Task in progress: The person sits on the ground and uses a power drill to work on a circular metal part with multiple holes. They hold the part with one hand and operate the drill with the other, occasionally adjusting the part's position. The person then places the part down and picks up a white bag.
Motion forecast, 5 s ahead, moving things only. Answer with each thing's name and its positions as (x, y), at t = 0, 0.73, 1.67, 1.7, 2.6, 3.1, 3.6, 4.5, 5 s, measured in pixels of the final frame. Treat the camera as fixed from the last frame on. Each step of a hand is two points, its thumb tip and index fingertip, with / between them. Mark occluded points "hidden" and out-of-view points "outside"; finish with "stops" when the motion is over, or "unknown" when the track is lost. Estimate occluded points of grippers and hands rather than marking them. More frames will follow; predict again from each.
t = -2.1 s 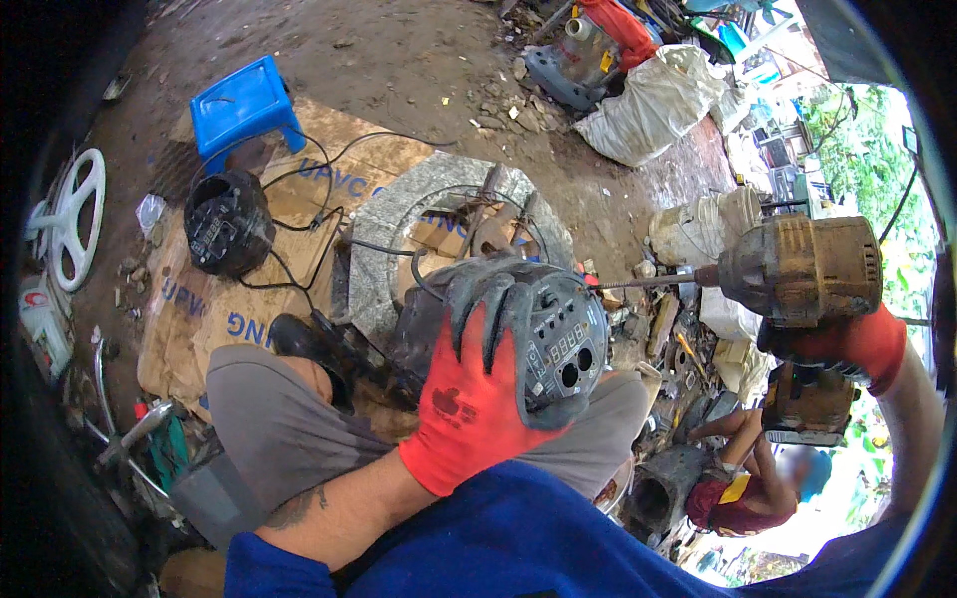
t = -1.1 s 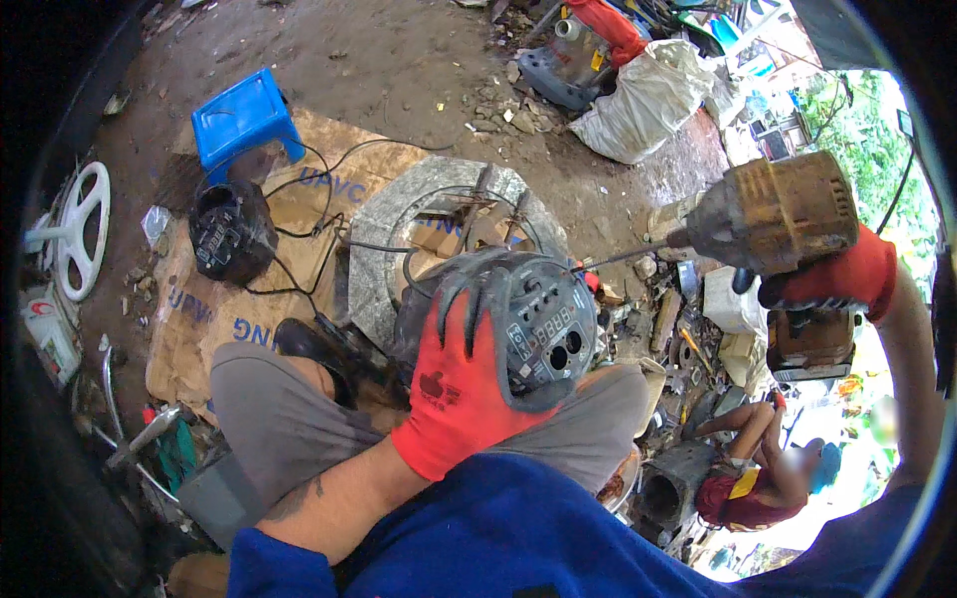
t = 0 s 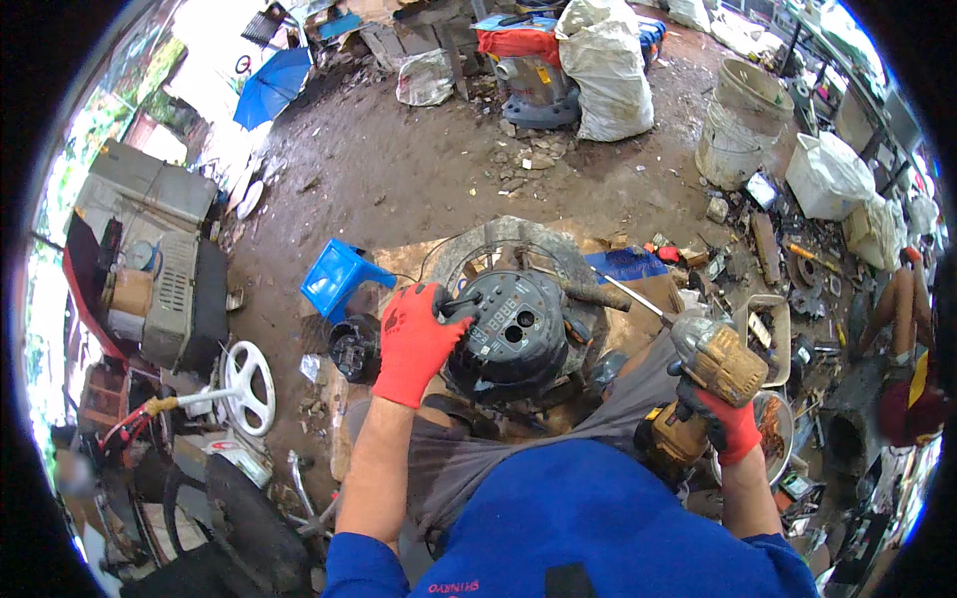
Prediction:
black round LED stage light: (505, 332) (510, 330) (508, 332) (505, 333) (510, 328) (509, 331) (495, 326) (500, 336) (448, 307)
worn yellow cordless drill: (709, 374) (690, 377) (682, 386) (683, 386) (688, 403) (692, 403) (687, 412) (700, 404) (730, 381)
left hand: (462, 320)/(437, 290) (482, 340)/(457, 292) (520, 389)/(469, 340) (518, 394)/(465, 349) (518, 398)/(449, 356) (515, 393)/(466, 338) (461, 305)/(418, 295) (423, 299)/(426, 282) (432, 349)/(434, 322)
right hand: (695, 394)/(694, 364) (670, 402)/(681, 360) (663, 420)/(667, 384) (663, 420)/(667, 385) (666, 436)/(668, 405) (668, 432)/(672, 400) (665, 442)/(667, 411) (675, 431)/(688, 389) (715, 404)/(714, 370)

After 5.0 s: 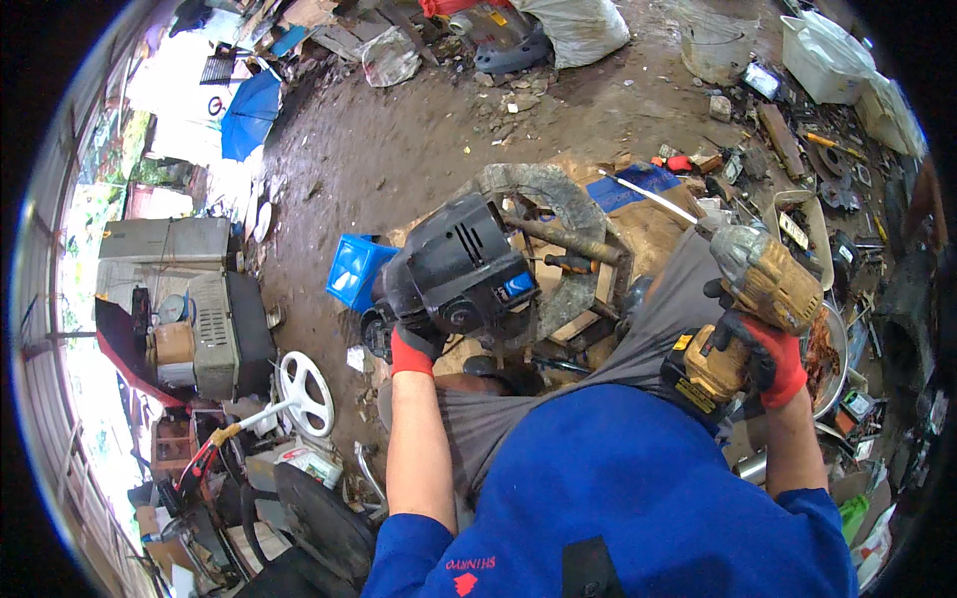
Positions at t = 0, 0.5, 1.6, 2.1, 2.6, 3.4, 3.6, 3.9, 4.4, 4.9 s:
black round LED stage light: (456, 269) (457, 268) (468, 263) (484, 239) (474, 249) (458, 256) (466, 257) (472, 262) (462, 244) (480, 276)
left hand: (450, 314)/(446, 287) (457, 326)/(457, 304) (454, 321)/(450, 302) (418, 293)/(423, 277) (427, 310)/(436, 305) (489, 295)/(445, 243) (462, 291)/(416, 240) (467, 302)/(464, 236) (425, 287)/(423, 233) (472, 371)/(457, 341)
right hand: (738, 325)/(732, 284) (728, 323)/(726, 283) (734, 322)/(727, 286) (731, 316)/(725, 282) (729, 318)/(724, 283) (723, 335)/(733, 292) (716, 337)/(731, 287) (726, 332)/(733, 288) (716, 340)/(722, 293) (735, 318)/(728, 289)

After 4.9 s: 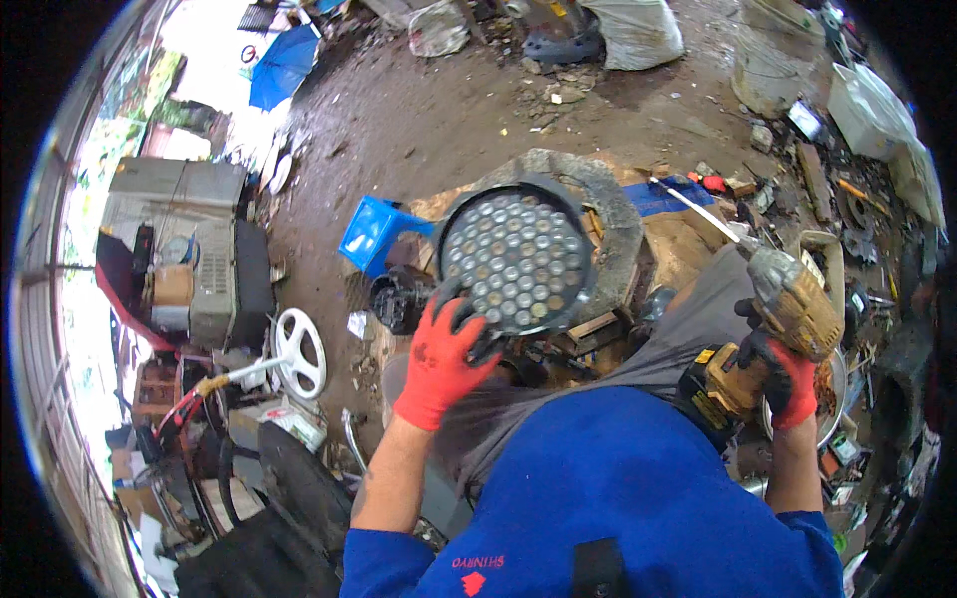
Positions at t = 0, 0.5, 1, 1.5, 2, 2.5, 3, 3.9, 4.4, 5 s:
black round LED stage light: (514, 259) (548, 279) (560, 271) (571, 247) (580, 241) (572, 248) (566, 255) stops
worn yellow cordless drill: (776, 321) (778, 327) (714, 414) (710, 402) (733, 372) (733, 363) (705, 358) (713, 354) (728, 325) (726, 320)
left hand: (491, 355)/(482, 322) (541, 382)/(526, 339) (572, 356)/(521, 302) (537, 310)/(483, 271) (548, 266)/(507, 213) (521, 258)/(509, 205) (511, 255)/(505, 201) (516, 255)/(501, 205) (517, 256)/(502, 211) (528, 259)/(519, 207)
right hand: (760, 340)/(755, 311) (766, 348)/(761, 321) (687, 440)/(694, 358) (683, 434)/(704, 338) (700, 406)/(723, 327) (705, 398)/(719, 323) (681, 392)/(697, 311) (690, 391)/(697, 319) (709, 373)/(696, 336) (718, 340)/(701, 263)

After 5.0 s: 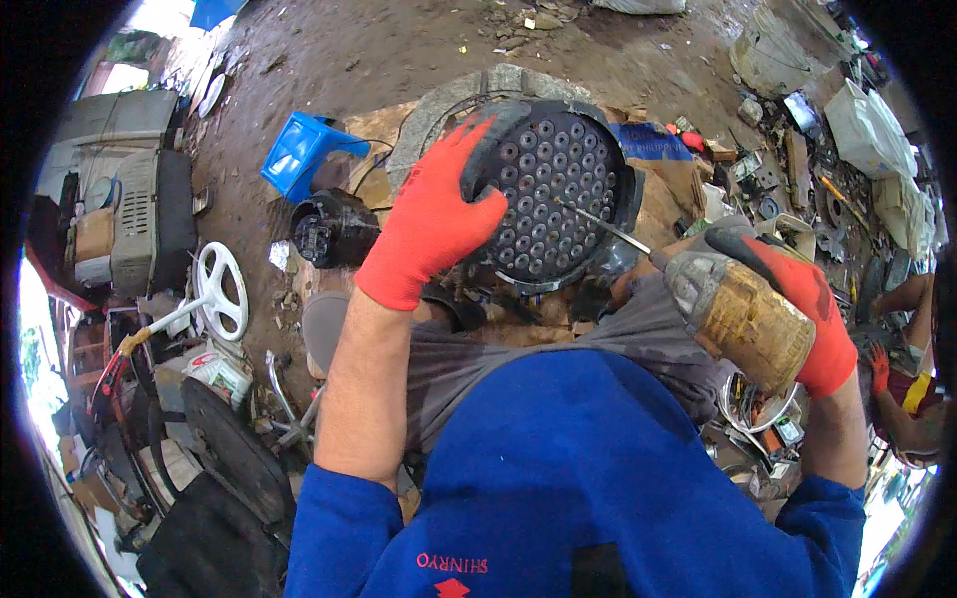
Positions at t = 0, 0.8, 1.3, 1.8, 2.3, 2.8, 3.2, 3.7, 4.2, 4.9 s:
worn yellow cordless drill: (740, 317) (736, 319) (729, 337) (739, 322) (740, 364) (733, 404) (710, 418) (685, 400) stops
left hand: (495, 194)/(489, 124) (500, 190)/(493, 121) (499, 192)/(494, 122) (501, 192)/(496, 121) (506, 197)/(494, 122) (485, 189)/(458, 132) (477, 189)/(457, 136) (486, 188)/(468, 136) unknown
right hand: (725, 336)/(724, 243) (720, 346)/(718, 247) (735, 339)/(720, 255) (740, 322)/(724, 240) (746, 376)/(738, 296) (711, 422)/(734, 339) (700, 438)/(714, 343) (673, 420)/(679, 328) (675, 415)/(678, 327) (676, 413)/(678, 327)

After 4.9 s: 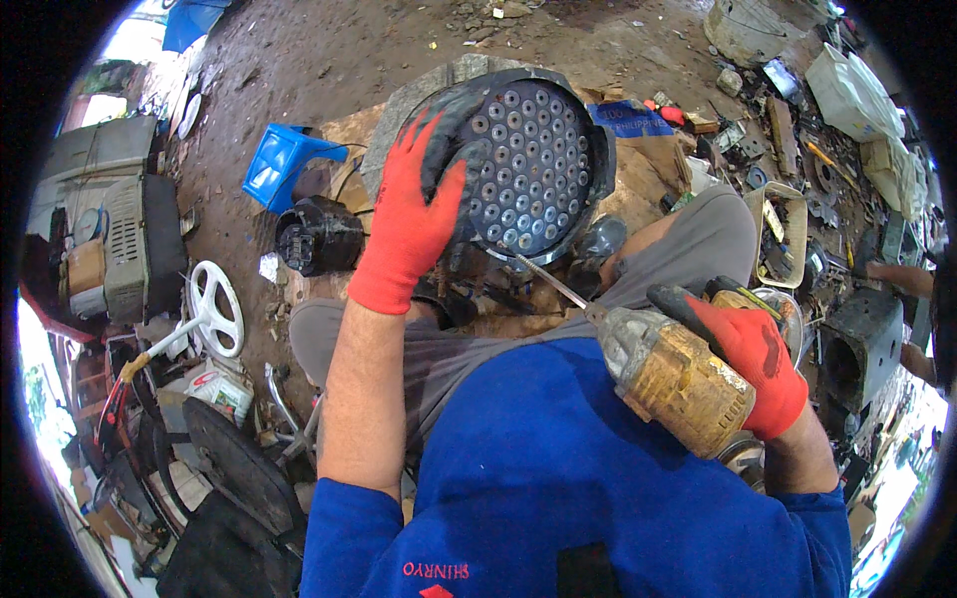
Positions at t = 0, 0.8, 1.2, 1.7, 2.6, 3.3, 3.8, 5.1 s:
black round LED stage light: (519, 166) (516, 168) (517, 167) (512, 166) (497, 166) (502, 165) (515, 165) (512, 167)
worn yellow cordless drill: (682, 375) (682, 369) (685, 362) (681, 363) (684, 378) (683, 374) (689, 382) (728, 340)
left hand: (461, 167)/(437, 117) (463, 164)/(444, 114) (464, 163)/(448, 112) (463, 163)/(446, 114) (469, 168)/(451, 114) (464, 168)/(447, 115) (449, 172)/(438, 124) (411, 152)/(415, 117)
right hand: (676, 387)/(668, 294) (703, 354)/(658, 291) (704, 362)/(671, 280) (702, 362)/(661, 281) (711, 370)/(662, 332) (718, 360)/(667, 303) (715, 371)/(674, 320) (708, 375)/(726, 253)

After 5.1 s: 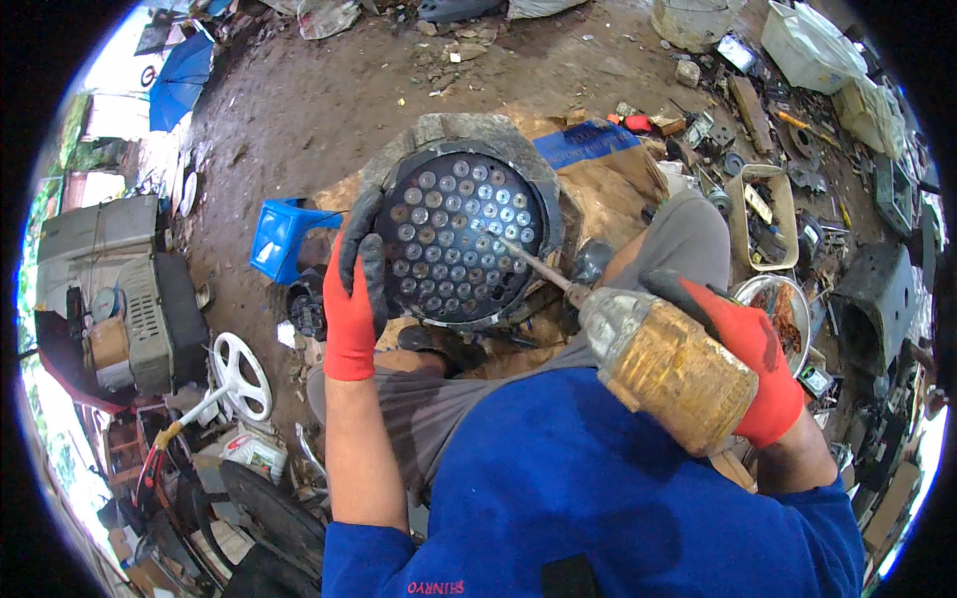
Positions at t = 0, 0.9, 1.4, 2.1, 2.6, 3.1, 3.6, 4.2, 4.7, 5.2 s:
black round LED stage light: (461, 235) (466, 239) (460, 240) (454, 240) (460, 237) (476, 203) (466, 195) (471, 245) stops
worn yellow cordless drill: (671, 368) (647, 326) (652, 295) (704, 318) (722, 343) (723, 302) (687, 310) (678, 353) (673, 338) (659, 310)
left hand: (369, 242)/(369, 207) (379, 257)/(370, 223) (392, 260)/(380, 220) (428, 249)/(412, 199) (398, 246)/(399, 224) (454, 254)/(389, 207) (478, 193)/(414, 159) (407, 244)/(403, 178) (462, 235)/(409, 173) (476, 220)/(413, 176)
right hand: (657, 403)/(659, 282) (627, 366)/(628, 240) (620, 333)/(618, 208) (667, 359)/(671, 248) (679, 378)/(693, 269) (686, 337)/(698, 257) (660, 351)/(681, 248) (656, 395)/(668, 288) (646, 387)/(660, 272) (630, 356)/(632, 255)

